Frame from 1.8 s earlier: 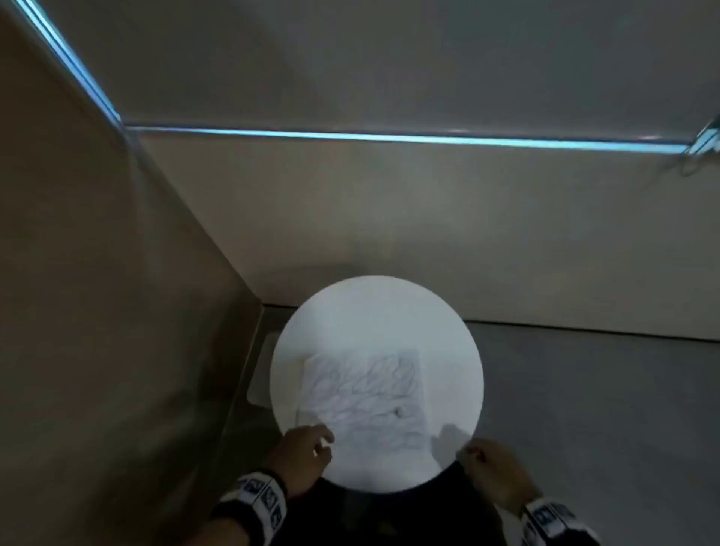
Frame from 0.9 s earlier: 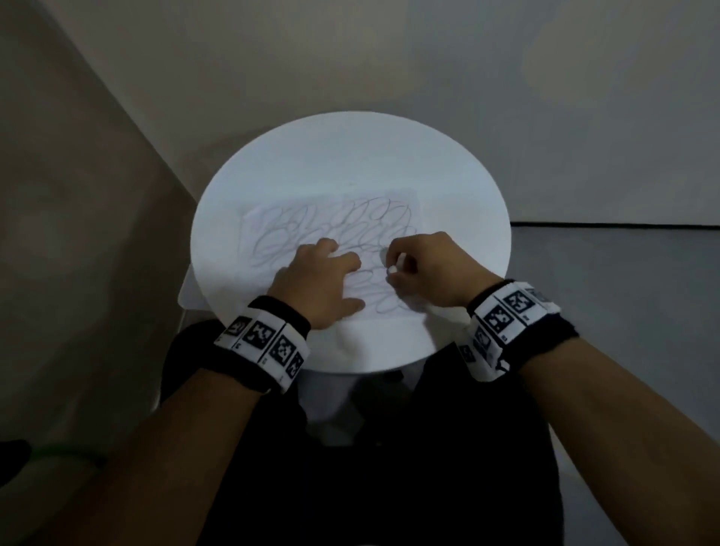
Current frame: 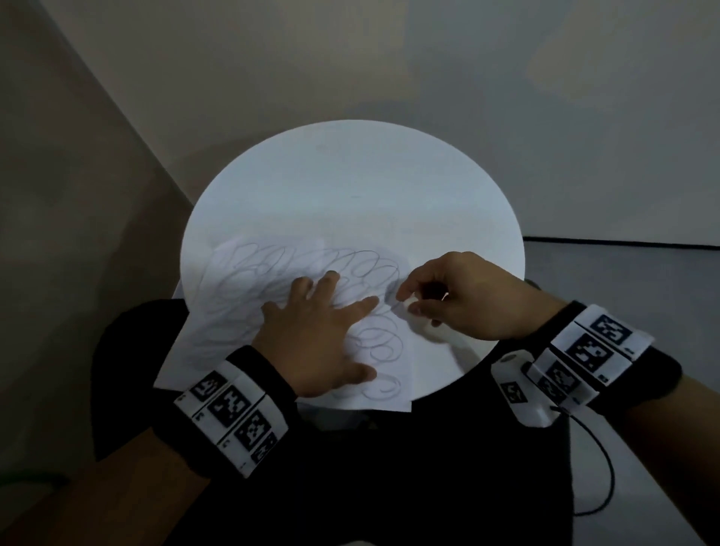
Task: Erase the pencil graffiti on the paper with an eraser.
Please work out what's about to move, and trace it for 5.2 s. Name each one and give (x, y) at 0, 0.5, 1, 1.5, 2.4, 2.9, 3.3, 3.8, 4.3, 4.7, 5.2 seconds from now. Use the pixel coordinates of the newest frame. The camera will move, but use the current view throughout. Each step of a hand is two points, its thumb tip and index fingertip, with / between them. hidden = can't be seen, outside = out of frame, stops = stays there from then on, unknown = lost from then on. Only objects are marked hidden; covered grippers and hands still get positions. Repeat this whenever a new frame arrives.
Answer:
white paper with pencil scribbles: (295, 317) (299, 334) (303, 354) (312, 365) (315, 372) (319, 380) stops
small white eraser: (409, 302) (398, 306) (411, 292) (409, 293) (406, 284) (405, 298) (409, 293) (406, 294) (405, 296) (399, 297) (399, 294)
left hand: (379, 372)/(377, 294) (384, 362)/(383, 284) (400, 369)/(383, 285) (409, 361)/(390, 282) (411, 363)/(393, 284) stops
right hand: (413, 305)/(400, 302) (401, 306)/(408, 306) (413, 296)/(419, 294) (408, 296)/(420, 297) (404, 287)/(417, 291) (401, 301)/(414, 301) (408, 296)/(418, 300) (405, 296)/(417, 300) (403, 302)/(409, 297) (400, 302)/(414, 304) (403, 295)/(417, 300)

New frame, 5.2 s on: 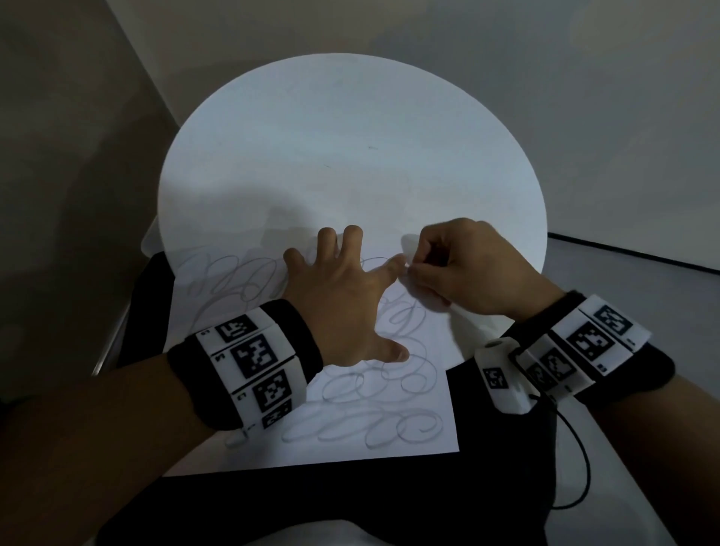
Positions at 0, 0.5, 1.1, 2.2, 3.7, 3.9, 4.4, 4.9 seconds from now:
small white eraser: (408, 266) (408, 266) (415, 282) (406, 308) (415, 296) (418, 292) (416, 288) (399, 300)
left hand: (411, 349)/(401, 250) (411, 350)/(401, 251) (411, 351)/(399, 251) (410, 343)/(396, 247) (408, 335)/(392, 239) (408, 334)/(393, 239) (409, 335)/(391, 240) (409, 338)/(387, 239)
right hand: (411, 268)/(427, 276) (415, 265)/(427, 275) (416, 283)/(434, 292) (409, 304)/(429, 315) (418, 297)/(438, 302) (419, 295)/(439, 300) (418, 293)/(434, 299) (403, 304)/(405, 309)

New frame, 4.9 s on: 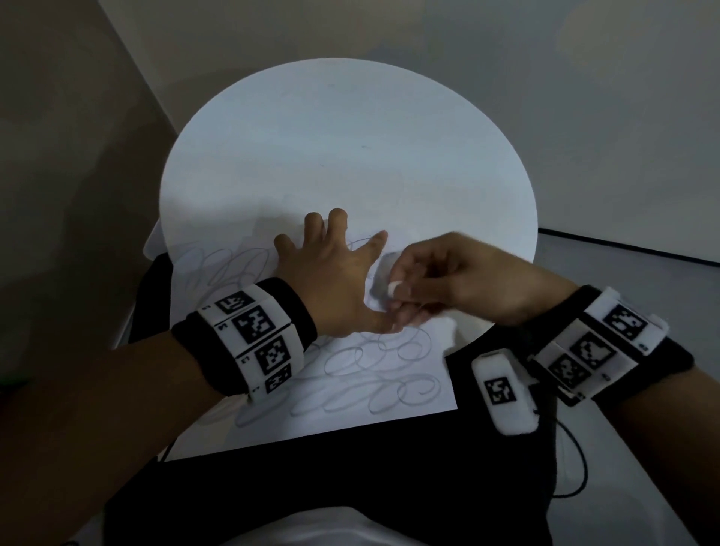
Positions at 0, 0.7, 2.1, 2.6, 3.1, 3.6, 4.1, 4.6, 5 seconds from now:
white paper with pencil scribbles: (302, 324) (284, 329) (281, 322) (285, 323) (288, 319) stops
small white eraser: (394, 289) (400, 285) (398, 275) (406, 283) (408, 288) (409, 251) (405, 302) (394, 299) (405, 287)
left hand: (405, 326)/(382, 233) (377, 344)/(363, 248) (397, 350)/(398, 258) (398, 350)/(394, 262) (398, 351)/(390, 254) (394, 357)/(373, 245) (395, 362)/(386, 254) (400, 356)/(384, 250) (402, 353)/(382, 246)
right hand: (398, 293)/(400, 298) (402, 278)/(408, 287) (398, 281)/(408, 290) (402, 292)/(414, 298) (408, 291)/(419, 296) (408, 259)/(408, 266) (404, 305)/(415, 311) (394, 296)/(405, 303) (398, 290)/(410, 296)

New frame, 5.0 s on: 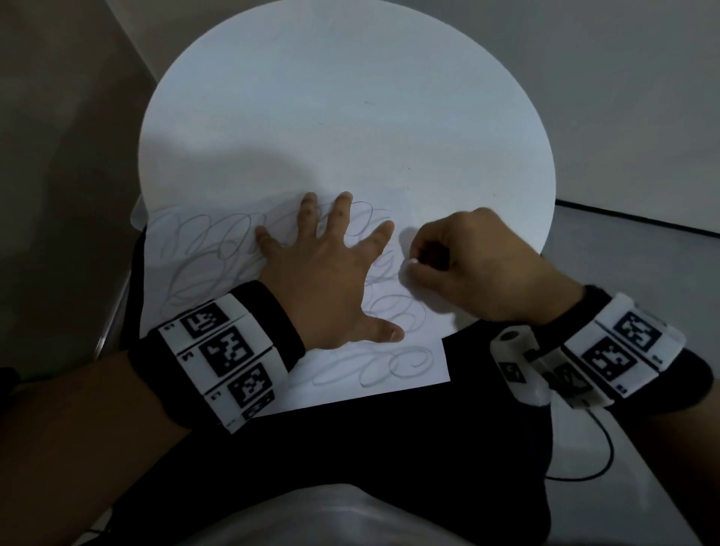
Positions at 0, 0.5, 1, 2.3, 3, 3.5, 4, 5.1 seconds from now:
small white eraser: (412, 262) (409, 272) (402, 282) (416, 276) (399, 247) (424, 231) (397, 278) (414, 264)
left hand: (408, 332)/(388, 217) (409, 327)/(385, 215) (409, 323)/(383, 214) (404, 315)/(375, 208) (398, 331)/(376, 209) (398, 332)/(396, 224) (402, 335)/(400, 229) (405, 331)/(398, 227)
right hand: (404, 266)/(418, 272) (405, 274)/(418, 280) (403, 280)/(416, 285) (409, 281)/(424, 286) (402, 251)/(400, 255) (432, 219)/(434, 231) (400, 273)/(421, 282) (408, 264)/(429, 276)

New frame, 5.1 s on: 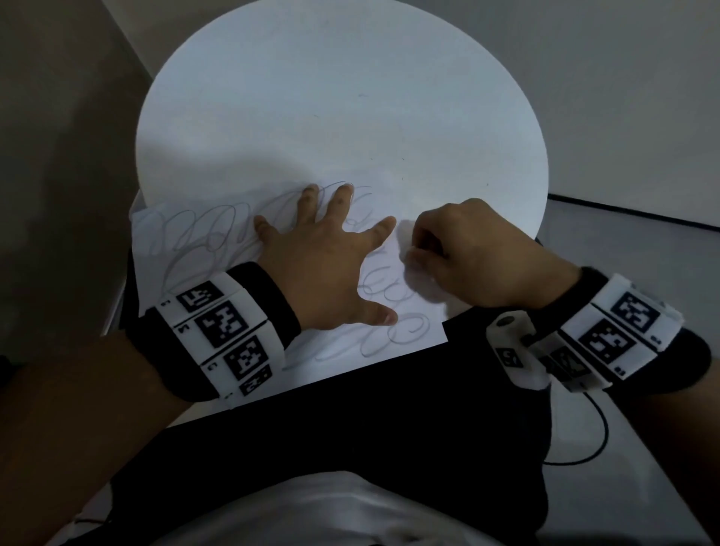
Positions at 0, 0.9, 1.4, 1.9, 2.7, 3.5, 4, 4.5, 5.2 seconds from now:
small white eraser: (408, 253) (395, 274) (386, 275) (396, 273) (400, 269) (402, 262) (404, 258) (422, 196) (417, 239)
left hand: (399, 318)/(392, 217) (400, 312)/(387, 212) (403, 309)/(388, 211) (402, 309)/(387, 211) (398, 298)/(379, 204) (396, 293)/(376, 200) (395, 295)/(377, 202) (388, 325)/(373, 202) (389, 328)/(377, 205)
right hand: (402, 253)/(423, 264) (396, 270)/(416, 277) (390, 270)/(411, 279) (399, 269)/(421, 276) (398, 267)/(420, 274) (400, 261)/(422, 269) (407, 259)/(426, 265) (422, 193)/(425, 208) (417, 236)/(437, 244)

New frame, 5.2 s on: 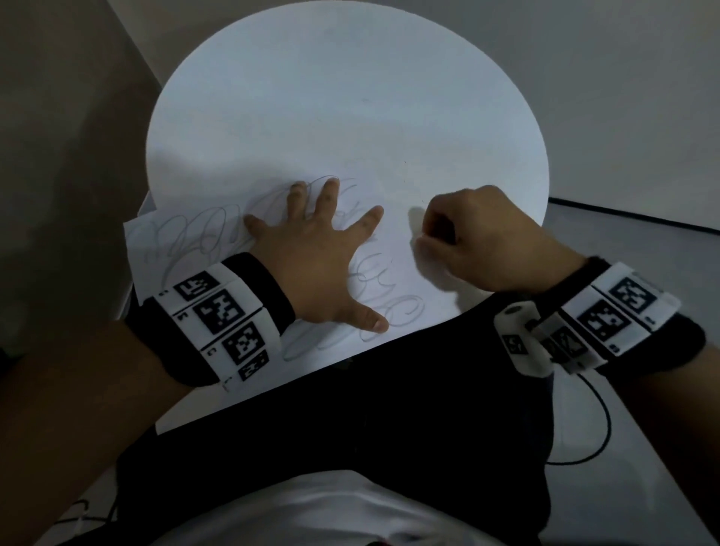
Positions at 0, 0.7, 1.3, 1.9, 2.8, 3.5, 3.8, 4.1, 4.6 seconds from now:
white paper with pencil scribbles: (276, 276) (278, 279) (278, 277) (280, 276) (285, 276) (286, 275) (286, 274) (286, 273) (284, 260)
small white eraser: (419, 240) (380, 281) (405, 257) (395, 275) (403, 261) hidden hidden hidden hidden
left hand: (390, 327)/(379, 206) (394, 331)/(382, 210) (394, 332)/(388, 213) (393, 334)/(390, 216) (402, 328)/(399, 220) (405, 322)/(399, 217) (406, 322)/(398, 216) (408, 321)/(399, 216) (402, 308)/(408, 226)
right hand: (419, 237)/(439, 245) (387, 273)/(389, 285) (404, 258)/(426, 270) (401, 268)/(430, 277) (400, 257)/(442, 281) (408, 268)/(452, 284) (412, 260)/(454, 276) stops

